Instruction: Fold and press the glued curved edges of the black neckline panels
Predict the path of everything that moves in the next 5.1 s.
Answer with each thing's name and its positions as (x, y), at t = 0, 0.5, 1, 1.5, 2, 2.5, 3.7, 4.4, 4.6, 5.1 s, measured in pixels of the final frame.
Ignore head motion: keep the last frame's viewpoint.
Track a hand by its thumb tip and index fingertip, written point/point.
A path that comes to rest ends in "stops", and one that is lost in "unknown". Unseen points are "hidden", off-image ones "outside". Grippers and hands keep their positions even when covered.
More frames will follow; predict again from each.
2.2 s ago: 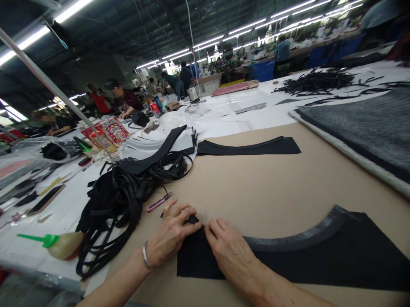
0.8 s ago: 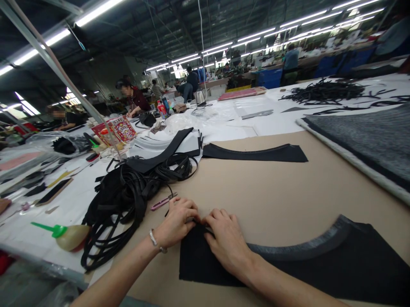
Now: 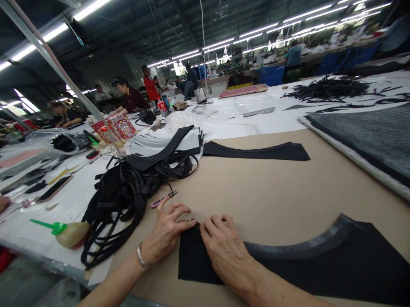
black curved neckline fabric panel: (275, 274) (278, 275) (278, 275) (280, 273) (296, 288) (300, 297) (308, 301) (301, 290) stops
left hand: (179, 221)/(199, 223) (180, 224)/(198, 223) (183, 226)/(184, 214) (191, 235)/(187, 221) (196, 245)/(188, 252) (196, 258)/(200, 264) (195, 247)/(192, 256) (199, 255)/(197, 259) (201, 260)/(197, 253) (204, 259)/(200, 246)
right hand: (211, 238)/(202, 229) (209, 239)/(201, 229) (205, 232)/(202, 230) (209, 235)/(202, 236) (198, 242)/(198, 244) (203, 248)/(202, 253) (209, 238)/(206, 248) (204, 251)/(206, 255) (203, 251)/(207, 259) (205, 248)/(207, 260)

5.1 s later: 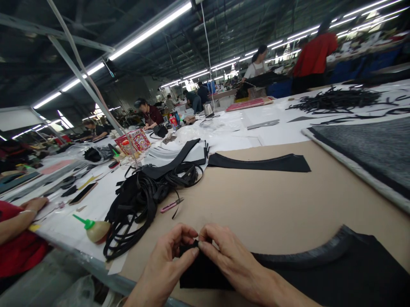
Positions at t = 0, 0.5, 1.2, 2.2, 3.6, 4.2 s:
black curved neckline fabric panel: (274, 275) (273, 276) (273, 277) (264, 268) (258, 268) (260, 267)
left hand: (199, 247)/(197, 239) (199, 253)/(195, 248) (196, 231)/(190, 244) (211, 244)/(217, 239) (212, 246)/(221, 247) (215, 242)/(227, 248)
right hand: (201, 240)/(202, 250) (199, 244)/(203, 254) (199, 242)/(200, 248) (223, 244)/(220, 238) (231, 254)/(225, 250) (236, 251)/(227, 252)

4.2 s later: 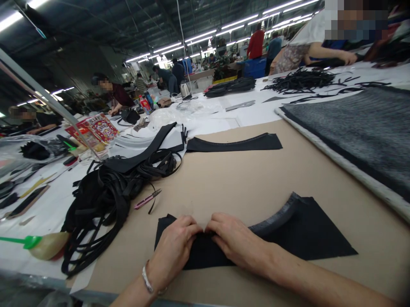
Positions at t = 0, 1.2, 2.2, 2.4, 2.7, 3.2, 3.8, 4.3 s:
left hand: (195, 231)/(207, 235) (192, 246)/(209, 230) (193, 251)/(197, 237) (178, 237)/(186, 227) (176, 241)/(190, 229) (173, 245)/(184, 232) (186, 249)/(201, 232) (181, 237)/(196, 230)
right hand: (216, 236)/(207, 239) (219, 238)/(213, 245) (219, 247)/(213, 247) (218, 246)/(211, 245) (218, 246)/(212, 246) (219, 246)/(212, 246) (218, 246)/(211, 246) (217, 241)/(212, 236)

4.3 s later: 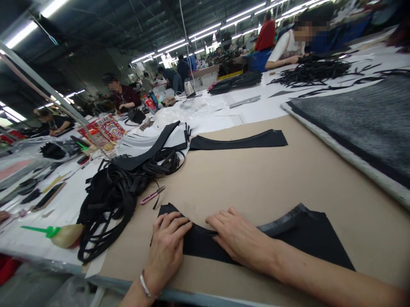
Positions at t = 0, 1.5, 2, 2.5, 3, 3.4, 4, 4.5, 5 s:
black curved neckline fabric panel: (238, 249) (241, 251) (242, 252) (246, 253) (254, 257) (254, 257) (257, 264) (262, 266) (261, 263)
left hand: (182, 231)/(196, 225) (208, 251)/(227, 234) (207, 254)/(228, 236) (217, 255)/(246, 235) (235, 251)/(252, 234) (249, 270)/(263, 247) (266, 252)/(278, 250) (270, 253)/(288, 257) (271, 272)/(291, 254)
right hand: (217, 236)/(211, 231) (246, 238)/(240, 246) (260, 239)/(257, 248) (267, 239)/(267, 249) (277, 245)/(274, 254) (275, 246)/(273, 251) (286, 257)/(285, 254) (303, 255)/(299, 259) (311, 258)/(309, 264)

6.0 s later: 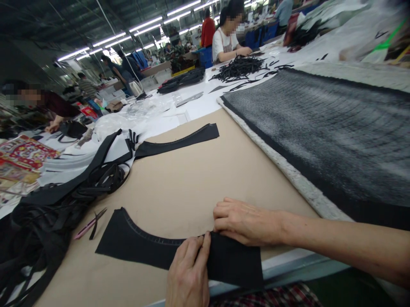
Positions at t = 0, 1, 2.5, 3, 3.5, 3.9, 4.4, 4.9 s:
left hand: (200, 258)/(212, 234) (214, 236)/(221, 226) (218, 253)/(229, 231) (229, 238)/(235, 222) (235, 242)/(235, 221) (234, 241)/(238, 223) (235, 241)/(237, 223) (237, 242)/(241, 220)
right hand: (223, 232)/(226, 237) (234, 227)/(227, 224) (241, 224)/(239, 226) (243, 225)/(239, 224) (246, 221)/(244, 224) (249, 216)/(240, 220) (259, 227)/(243, 224) (262, 215)/(256, 219)

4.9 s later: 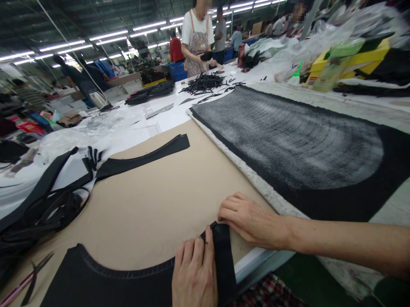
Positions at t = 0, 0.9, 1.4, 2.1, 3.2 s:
black curved neckline fabric panel: (146, 288) (152, 280) (153, 278) (154, 278) (152, 290)
left hand: (208, 252)/(210, 229) (214, 245)/(214, 224) (219, 246)/(214, 222) (216, 238)/(214, 220) (204, 255)/(202, 234)
right hand: (227, 219)/(223, 224) (233, 227)/(220, 226) (236, 229)/(220, 227) (235, 229)/(220, 227) (233, 228)/(207, 231)

